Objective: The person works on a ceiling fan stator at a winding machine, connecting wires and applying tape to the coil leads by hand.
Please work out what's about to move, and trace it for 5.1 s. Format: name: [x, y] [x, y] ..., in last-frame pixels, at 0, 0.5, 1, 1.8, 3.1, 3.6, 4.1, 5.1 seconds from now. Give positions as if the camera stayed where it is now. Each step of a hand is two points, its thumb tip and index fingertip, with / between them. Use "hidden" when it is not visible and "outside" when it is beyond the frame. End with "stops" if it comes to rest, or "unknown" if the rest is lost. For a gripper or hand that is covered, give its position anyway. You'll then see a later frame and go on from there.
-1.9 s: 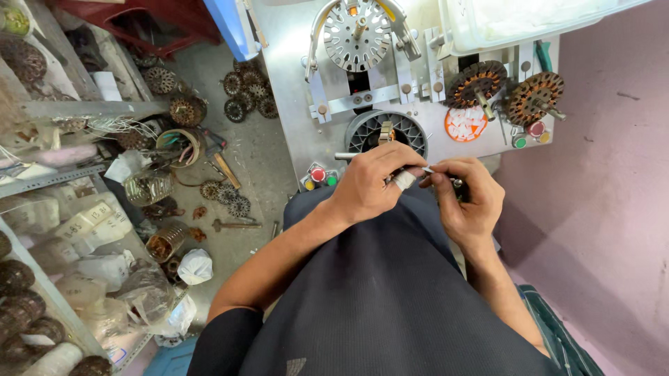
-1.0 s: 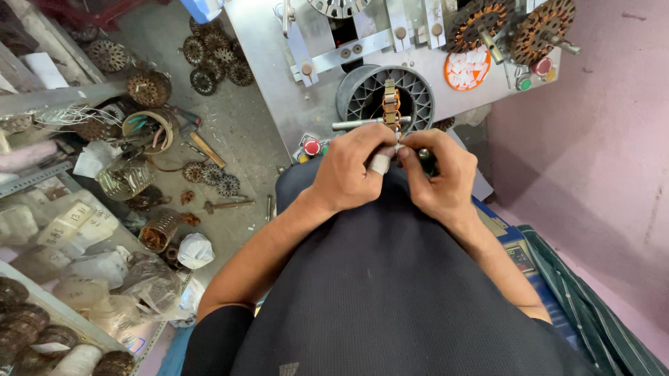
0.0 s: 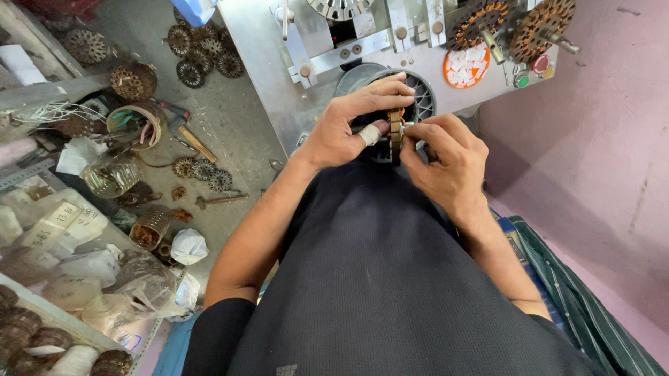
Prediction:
copper-wound stator with shaft: [396, 131] [390, 134] [384, 142] [398, 132] [407, 123] stops
green screwdriver: [430, 153] [440, 119] [432, 127] [456, 144] [488, 125] [493, 109] [495, 111] [475, 113]
silver slotted stator core: [340, 5] [340, 5] [340, 5] [340, 5] [340, 5] outside outside outside
left hand: [380, 129]/[408, 102] [381, 137]/[401, 106] [374, 145]/[398, 111] [407, 167]/[403, 84] [363, 60]/[353, 27] [364, 44]/[356, 11] [360, 34]/[355, 7] [360, 31]/[359, 7]
right hand: [407, 138]/[410, 130] [408, 136]/[410, 124] [403, 139]/[407, 126] [432, 140]/[486, 131] [456, 121]/[505, 110] [464, 109]/[512, 95] [464, 112]/[512, 98] [449, 114]/[493, 100]

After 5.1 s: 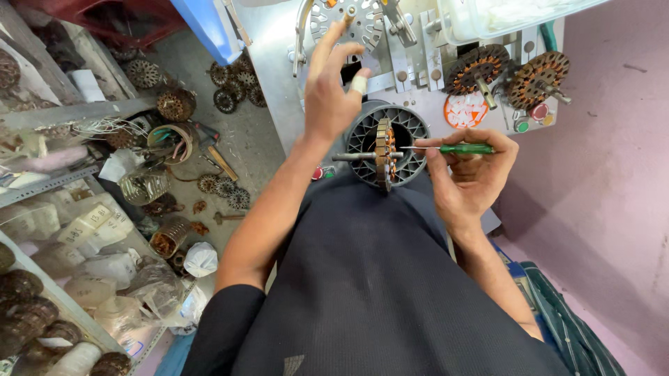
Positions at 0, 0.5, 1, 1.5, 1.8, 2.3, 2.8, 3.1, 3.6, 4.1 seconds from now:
copper-wound stator with shaft: [385, 154] [379, 155] [382, 153] [386, 149] [385, 150] [383, 147] [365, 141] stops
green screwdriver: [456, 148] [429, 139] [422, 151] [474, 121] [467, 117] [470, 106] [472, 94] [482, 151] [454, 218] [406, 223]
small white insulation piece: hidden hidden hidden hidden hidden hidden hidden [458, 142] [417, 200] hidden
left hand: [361, 73]/[359, 53] [368, 154]/[389, 133] [371, 166]/[389, 126] [398, 189]/[391, 112] [403, 197]/[399, 114] [424, 190]/[412, 143] [453, 185]/[457, 168] [451, 193]/[451, 172] [407, 203]/[406, 193] [368, 217]/[378, 206]
right hand: [433, 148]/[471, 138] [410, 143]/[434, 116] [411, 150]/[430, 136] [464, 119]/[468, 113] [456, 113]/[461, 108] [456, 112]/[456, 107] [459, 108]/[462, 101] [464, 142]/[469, 139] [421, 204]/[433, 200] [393, 210]/[391, 205]

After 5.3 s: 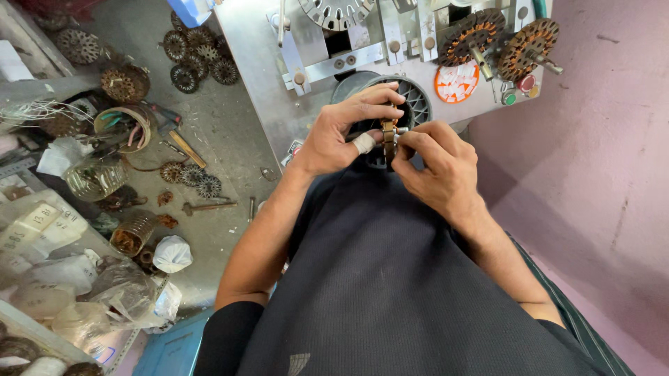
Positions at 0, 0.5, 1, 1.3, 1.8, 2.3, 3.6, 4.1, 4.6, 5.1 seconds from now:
copper-wound stator with shaft: [389, 138] [391, 139] [395, 140] [393, 129] [396, 126] [389, 135] [390, 137] [391, 133] [390, 129] [397, 128]
green screwdriver: hidden [439, 133] [432, 124] [453, 125] [467, 153] [424, 166] [447, 123] hidden hidden hidden
left hand: [375, 139]/[397, 115] [374, 147]/[395, 115] [373, 146]/[393, 114] [382, 171]/[389, 93] [397, 165]/[398, 90] [384, 149]/[404, 116] [379, 137]/[404, 112] [373, 134]/[401, 108] [370, 136]/[397, 106] [379, 133]/[403, 106]
right hand: [400, 144]/[403, 138] [406, 145]/[403, 132] [399, 143]/[407, 130] [436, 125]/[452, 92] [437, 150]/[490, 143] [413, 157]/[440, 177] [423, 125]/[453, 100] [416, 138]/[430, 138] [468, 92]/[470, 88] [456, 91]/[462, 84]

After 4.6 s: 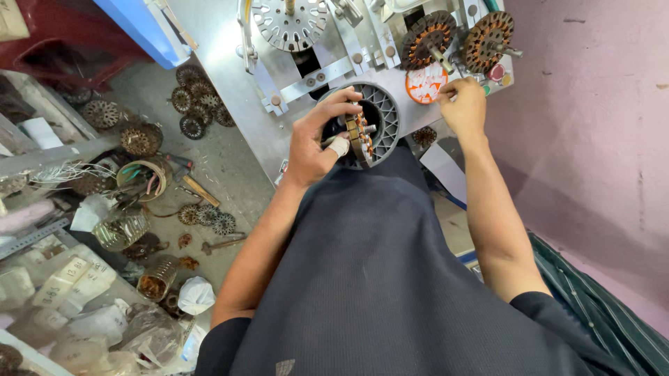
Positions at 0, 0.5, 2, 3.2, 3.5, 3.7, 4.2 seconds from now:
copper-wound stator with shaft: [359, 136] [365, 134] [355, 131] [360, 147] [360, 150] stops
green screwdriver: hidden hidden [417, 183] [392, 170] [395, 156] [412, 140] [408, 121]
small white insulation piece: hidden hidden [384, 173] [366, 150] hidden hidden hidden
left hand: [337, 144]/[356, 113] [346, 140]/[361, 112] [370, 179]/[379, 171] [350, 151]/[364, 124] stops
right hand: [441, 94]/[443, 90] [432, 95]/[436, 88] [393, 169]/[393, 166] [373, 151]/[372, 147] [375, 152]/[372, 143] [378, 151]/[374, 138] [377, 147]/[381, 137]

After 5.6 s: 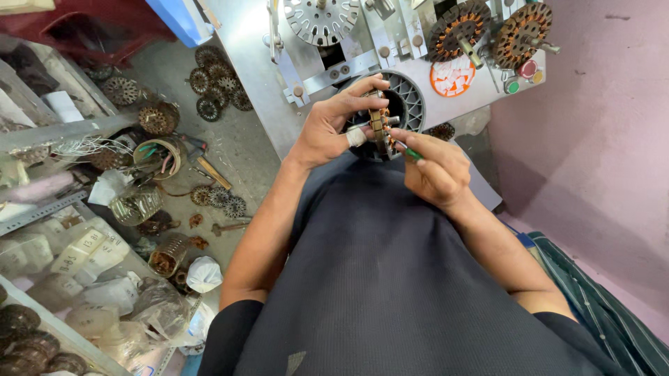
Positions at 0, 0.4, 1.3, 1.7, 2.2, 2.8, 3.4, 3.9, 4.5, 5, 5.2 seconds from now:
green screwdriver: [409, 151] [443, 123] [497, 99] [509, 94] [516, 90] [475, 78] [472, 74] [482, 71] [495, 95] stops
silver slotted stator core: [321, 15] [321, 15] [329, 19] [329, 4] outside outside outside outside outside stops
small white insulation piece: hidden hidden hidden hidden hidden hidden hidden hidden [468, 80] [461, 88] [459, 90]
left hand: [371, 138]/[384, 103] [369, 134]/[386, 101] [345, 61]/[323, 26] [348, 47]/[336, 25] [344, 30]/[331, 9] [337, 28]/[332, 8] [353, 38]/[319, 2] [337, 33]/[325, 5] [343, 48]/[329, 29] [341, 19]/[322, 1] [344, 19]/outside
right hand: [398, 142]/[425, 157] [414, 122]/[448, 106] [465, 103]/[514, 88] [482, 93]/[531, 76] [487, 87]/[536, 69] [462, 77]/[471, 71] [464, 74]/[469, 68] [473, 69]/[480, 60] [475, 82]/[476, 77] [469, 88]/[471, 81] [467, 91]/[469, 83]

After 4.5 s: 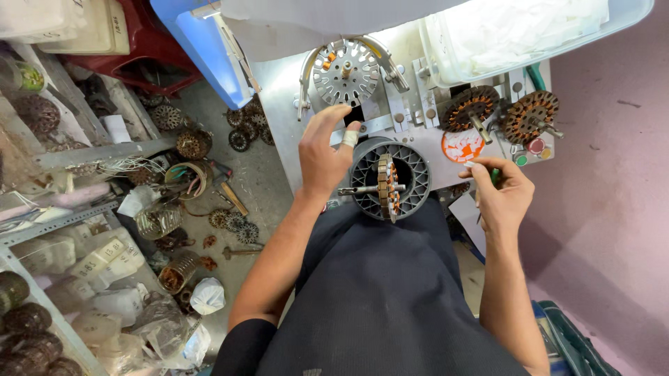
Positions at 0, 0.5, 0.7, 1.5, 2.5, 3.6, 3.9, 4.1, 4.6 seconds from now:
copper-wound stator with shaft: [388, 187] [388, 187] [388, 187] [388, 187] [385, 207] [386, 207] [383, 203] [385, 200] [394, 192]
green screwdriver: [492, 181] [487, 184] [487, 187] [445, 235] [416, 238] [424, 197] [421, 200] [427, 203] [442, 202]
silver slotted stator core: [346, 72] [347, 69] [347, 70] [333, 96] [333, 96] [333, 96] [333, 96] [333, 96] [336, 80]
small white insulation piece: [469, 164] [461, 172] [457, 176] [409, 213] [390, 214] hidden hidden hidden hidden
left hand: [358, 127]/[348, 110] [359, 101]/[344, 87] [362, 102]/[343, 86] [405, 219]/[401, 209] [367, 215]/[388, 193] [368, 211]/[387, 189] [367, 209]/[382, 178] [351, 144]/[342, 105] [343, 121]/[328, 75]
right hand: [475, 167]/[476, 162] [468, 174]/[470, 167] [465, 178]/[466, 171] [416, 215]/[423, 210] [396, 217]/[397, 213] [395, 207]/[397, 199] [391, 209]/[396, 197] [397, 203]/[402, 188] [418, 192]/[423, 179]

